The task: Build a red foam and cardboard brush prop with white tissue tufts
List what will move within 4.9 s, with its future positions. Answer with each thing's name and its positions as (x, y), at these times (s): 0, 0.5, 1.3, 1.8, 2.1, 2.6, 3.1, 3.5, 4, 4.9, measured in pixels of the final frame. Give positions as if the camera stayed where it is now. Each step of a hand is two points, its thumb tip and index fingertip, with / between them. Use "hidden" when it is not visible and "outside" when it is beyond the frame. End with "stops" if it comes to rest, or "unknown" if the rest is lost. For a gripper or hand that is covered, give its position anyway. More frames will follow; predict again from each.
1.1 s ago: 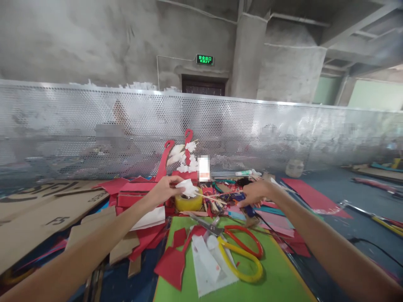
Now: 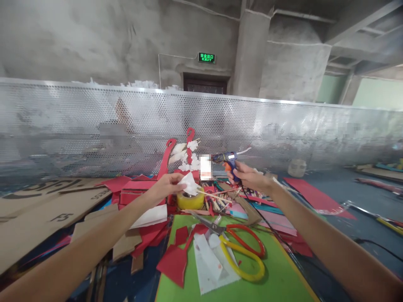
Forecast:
blue hot glue gun: (229, 163) (222, 167) (218, 176) (218, 176) (218, 176) (218, 179) (217, 181) (215, 182) (216, 181) (221, 175)
left hand: (188, 186)/(187, 186) (187, 184)/(185, 184) (193, 187)/(190, 186) (193, 188)/(190, 186) (192, 188)/(190, 186) (192, 187)/(190, 185) (193, 186)/(190, 185) (194, 189)/(190, 187) (195, 189)/(192, 185) (193, 180)/(196, 182)
right hand: (232, 171)/(230, 171) (222, 179)/(222, 179) (216, 180)/(221, 182) (216, 181)/(220, 182) (216, 182)/(222, 182) (215, 185)/(221, 184) (214, 186)/(219, 185) (214, 187)/(217, 186) (214, 187)/(219, 186) (216, 180)/(221, 186)

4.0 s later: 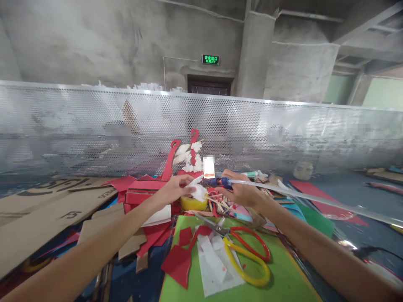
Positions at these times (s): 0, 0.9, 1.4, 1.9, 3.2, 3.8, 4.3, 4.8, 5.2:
wooden stick with white tissue tuft: (199, 190) (199, 187) (197, 189) (196, 188) (202, 198) (204, 209) (205, 227) (189, 247) (192, 247)
blue hot glue gun: (220, 182) (225, 176) (227, 174) (245, 194) (249, 199) stops
folded white tissue sheet: (158, 216) (158, 216) (158, 216) (158, 216) (158, 216) (151, 218) (174, 195) (190, 180) (203, 192)
left hand: (199, 190)/(196, 186) (197, 180)/(200, 183) (195, 187)/(192, 179) (195, 187)/(193, 181) (206, 202)/(203, 193) (159, 225)/(160, 211) (177, 189)/(176, 186) (181, 170)/(185, 170) (192, 182)/(204, 172)
right hand: (218, 188)/(223, 187) (220, 181)/(225, 187) (225, 186)/(235, 191) (243, 199)/(256, 196) (201, 210)/(204, 201) (206, 217)/(204, 206) (205, 236)/(204, 221) (187, 257)/(186, 228) (204, 190)/(211, 167)

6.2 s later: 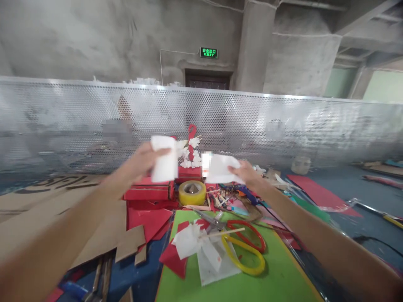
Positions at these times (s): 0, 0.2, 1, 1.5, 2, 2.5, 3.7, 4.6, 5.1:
wooden stick with white tissue tuft: (190, 240) (190, 240) (190, 240) (189, 241) (185, 213) (191, 207) (196, 195) (194, 201) (194, 204)
folded white tissue sheet: (164, 159) (136, 166) (138, 221) stops
torn white tissue piece: (224, 169) (237, 160) (200, 195) (172, 182) (181, 187) (192, 192) (197, 194) (194, 200) (193, 207)
left hand: (174, 152)/(172, 148) (153, 160)/(150, 158) (194, 203)/(204, 174) (173, 173)/(162, 176) unknown
right hand: (226, 168)/(228, 168) (240, 158)/(240, 155) (204, 189)/(205, 185) (204, 249)/(203, 238) (201, 215)/(205, 218) (204, 201)/(201, 207) (215, 183)/(205, 186) (206, 198)/(207, 199) (203, 204)/(203, 198)

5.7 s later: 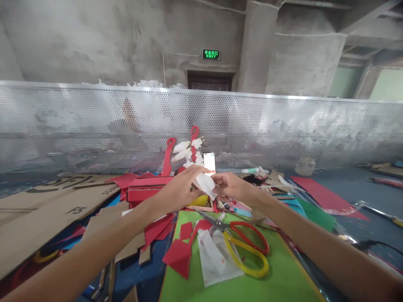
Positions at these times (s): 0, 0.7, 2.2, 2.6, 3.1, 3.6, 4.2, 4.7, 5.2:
wooden stick with white tissue tuft: (205, 185) (202, 187) (204, 181) (205, 186) (204, 185) (206, 188) (208, 194) (207, 197) (204, 202)
torn white tissue piece: (205, 185) (202, 187) (204, 181) (205, 186) (204, 185) (206, 188) (208, 194) (207, 197) hidden
left hand: (206, 189)/(212, 175) (206, 183)/(205, 184) (197, 177)/(194, 176) (196, 183)/(203, 181) (196, 185)/(203, 177) (197, 190)/(202, 184) (196, 197)/(211, 188) (202, 204)/(203, 194) (209, 211)/(206, 198)
right hand: (210, 193)/(202, 186) (201, 194)/(198, 193) (211, 182)/(208, 182) (212, 185)/(211, 188) (211, 183)/(202, 178) (209, 182)/(209, 186) (213, 190)/(210, 187) (209, 193)/(211, 189) (205, 199)/(207, 197)

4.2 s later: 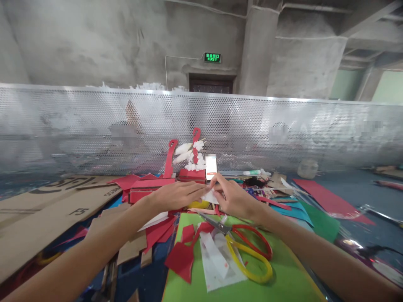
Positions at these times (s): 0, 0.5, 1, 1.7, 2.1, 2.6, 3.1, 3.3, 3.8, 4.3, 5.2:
wooden stick with white tissue tuft: (210, 196) (209, 199) (206, 205) (201, 199) (201, 203) (199, 204) (196, 207) (176, 175) (170, 168) (181, 170) (190, 185)
yellow tape roll: (198, 204) (198, 204) (198, 204) (198, 204) (198, 204) (198, 204) (198, 204) (198, 204) (183, 196) (184, 186) (197, 191)
left hand: (199, 199)/(214, 190) (204, 207)/(205, 196) (211, 213)/(209, 200) (203, 186)/(203, 189) (207, 204)/(200, 202) (200, 210)/(199, 203) (200, 214)/(195, 214) (182, 176)/(173, 185) (177, 171)/(168, 179) (189, 174)/(188, 173) (199, 194)/(200, 175)
right hand: (215, 192)/(212, 189) (211, 195)/(214, 191) (207, 202)/(209, 199) (210, 199)/(210, 201) (209, 201)/(210, 203) (210, 203)/(209, 205) (204, 203)/(202, 202) (215, 179)/(211, 178) (191, 199)/(187, 186) (193, 196)/(199, 168) (202, 185)/(200, 176)

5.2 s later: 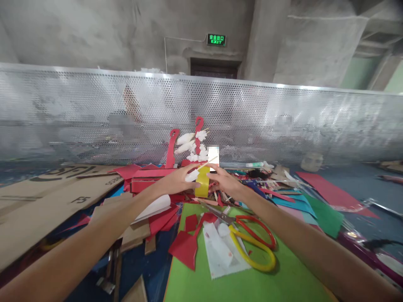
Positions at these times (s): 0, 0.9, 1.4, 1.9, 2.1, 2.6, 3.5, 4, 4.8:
wooden stick with white tissue tuft: (193, 175) (192, 174) (193, 167) (191, 161) (191, 163) (187, 159) stops
yellow tape roll: (202, 182) (202, 180) (206, 172) (207, 167) (207, 167) (201, 171) (203, 165) (204, 168) (205, 168)
left hand: (202, 185)/(203, 165) (203, 184)/(202, 165) (208, 177)/(200, 174) (205, 168)/(200, 170) (206, 173)/(204, 166) (200, 162)/(193, 171) (200, 160)/(196, 168) (203, 168)/(204, 163) (201, 174)/(205, 164)
right hand: (205, 175)/(203, 167) (205, 177)/(204, 164) (211, 163)/(212, 154) (210, 158)/(213, 147) (213, 155)/(214, 148) (201, 174)/(200, 155) (206, 169)/(202, 150) (208, 162)/(207, 147) (210, 161)/(208, 147)

